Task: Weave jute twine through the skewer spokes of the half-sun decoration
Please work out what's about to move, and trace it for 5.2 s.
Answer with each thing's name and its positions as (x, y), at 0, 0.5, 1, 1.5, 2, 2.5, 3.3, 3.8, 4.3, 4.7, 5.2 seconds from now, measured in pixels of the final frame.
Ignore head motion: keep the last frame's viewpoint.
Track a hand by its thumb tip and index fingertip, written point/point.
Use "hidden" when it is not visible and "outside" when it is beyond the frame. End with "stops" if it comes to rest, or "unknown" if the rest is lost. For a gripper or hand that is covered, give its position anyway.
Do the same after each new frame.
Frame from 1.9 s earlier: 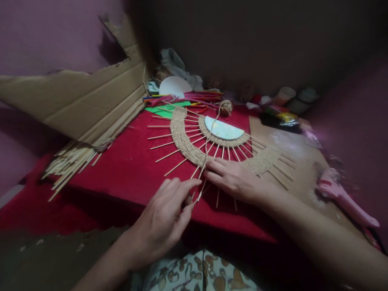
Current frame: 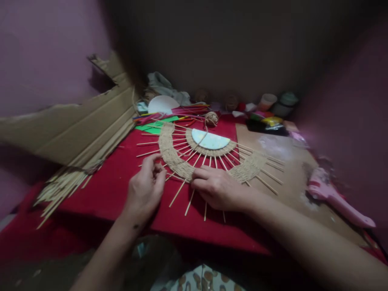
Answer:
left hand: (163, 170)/(161, 157) (162, 173)/(160, 156) (161, 174)/(160, 157) (148, 181)/(145, 168) (147, 178)/(150, 161) (156, 155)/(161, 146) (158, 159)/(165, 152) (168, 166)/(176, 161) (165, 165)/(171, 161) (147, 165)/(151, 162) (141, 175)/(146, 169)
right hand: (198, 187)/(196, 194) (189, 170)/(185, 177) (173, 175)/(168, 178) (168, 175)/(171, 177) (168, 171)/(171, 175) (176, 167)/(173, 172) (214, 149)/(221, 140) (218, 148)/(218, 140) (179, 175)/(177, 178) (179, 173)/(174, 169) (165, 169)/(165, 169)

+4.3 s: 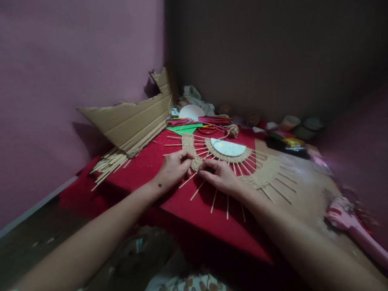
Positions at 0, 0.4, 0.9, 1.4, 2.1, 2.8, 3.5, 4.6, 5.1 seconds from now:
left hand: (190, 162)/(195, 159) (176, 159)/(179, 157) (169, 166)/(173, 162) (166, 169)/(170, 165) (182, 147)/(185, 147) (172, 145)/(176, 145) (159, 148)/(166, 145) (180, 138)/(182, 139) (181, 137)/(183, 139)
right hand: (201, 173)/(199, 174) (200, 171)/(196, 167) (188, 165)/(187, 166) (190, 165)/(188, 167) (196, 159)/(189, 151) (188, 156)/(182, 155) (182, 152)/(181, 152) (194, 148)/(192, 152) (224, 165)/(222, 162)

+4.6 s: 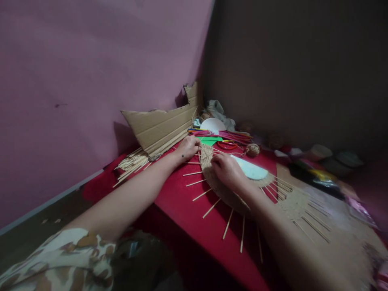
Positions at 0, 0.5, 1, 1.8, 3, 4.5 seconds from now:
left hand: (200, 149)/(201, 149) (202, 148)/(202, 150) (201, 154)/(199, 156) (205, 168)/(202, 170) (191, 166)/(184, 169) (196, 159)/(193, 159)
right hand: (215, 162)/(211, 165) (243, 186)/(241, 182) (250, 191)/(242, 180) (234, 182)/(225, 180) (202, 168)/(199, 173) (203, 166)/(201, 169)

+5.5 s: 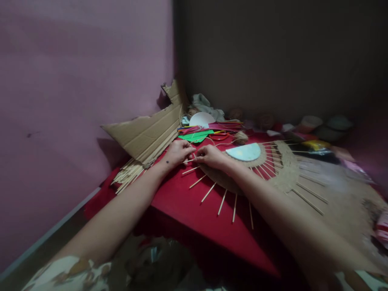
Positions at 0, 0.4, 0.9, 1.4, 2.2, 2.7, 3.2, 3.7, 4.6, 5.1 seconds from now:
left hand: (195, 149)/(193, 152) (188, 156)/(183, 159) (188, 167)/(184, 169) (213, 156)/(210, 160) (203, 162)/(205, 163) unknown
right hand: (194, 160)/(196, 161) (195, 158)/(197, 160) (197, 158)/(194, 158) (201, 158)/(198, 160) (211, 174)/(206, 176) (211, 178)/(205, 181) (210, 178)/(205, 181) (221, 167)/(221, 184) (211, 184)/(213, 188) (207, 190)/(204, 192)

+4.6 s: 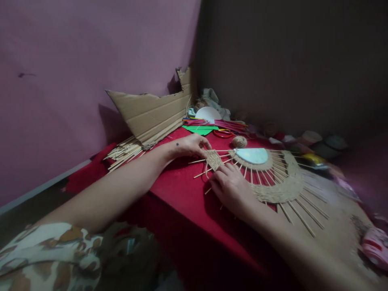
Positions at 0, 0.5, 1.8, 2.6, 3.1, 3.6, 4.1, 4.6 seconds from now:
left hand: (209, 158)/(212, 153) (211, 161)/(213, 152) (210, 161)/(214, 151) (210, 162)/(214, 151) (210, 161)/(213, 151) (211, 153)/(212, 151) (209, 149)/(209, 149) (228, 173)/(228, 174)
right hand: (212, 177)/(212, 182) (207, 182)/(204, 184) (214, 182)/(208, 185) (194, 183)/(192, 187) (227, 177)/(222, 178) (232, 182)/(222, 179) (231, 182)/(225, 184) (230, 183)/(223, 182)

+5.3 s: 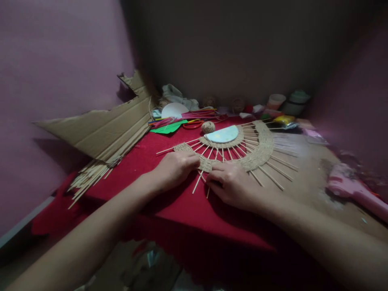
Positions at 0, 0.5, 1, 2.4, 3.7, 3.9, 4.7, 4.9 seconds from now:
left hand: (196, 165)/(194, 171) (194, 170)/(196, 176) (198, 170)/(198, 178) (203, 174)/(202, 175) (200, 170)/(206, 160) (200, 168)/(205, 161) (224, 172)/(224, 162) (224, 173)/(226, 160)
right hand: (209, 181)/(209, 186) (206, 185)/(205, 189) (205, 190)/(201, 195) (215, 187)/(213, 191) (233, 172)/(233, 178) (236, 171)/(236, 177) (240, 181)/(237, 187) (241, 191)/(239, 199)

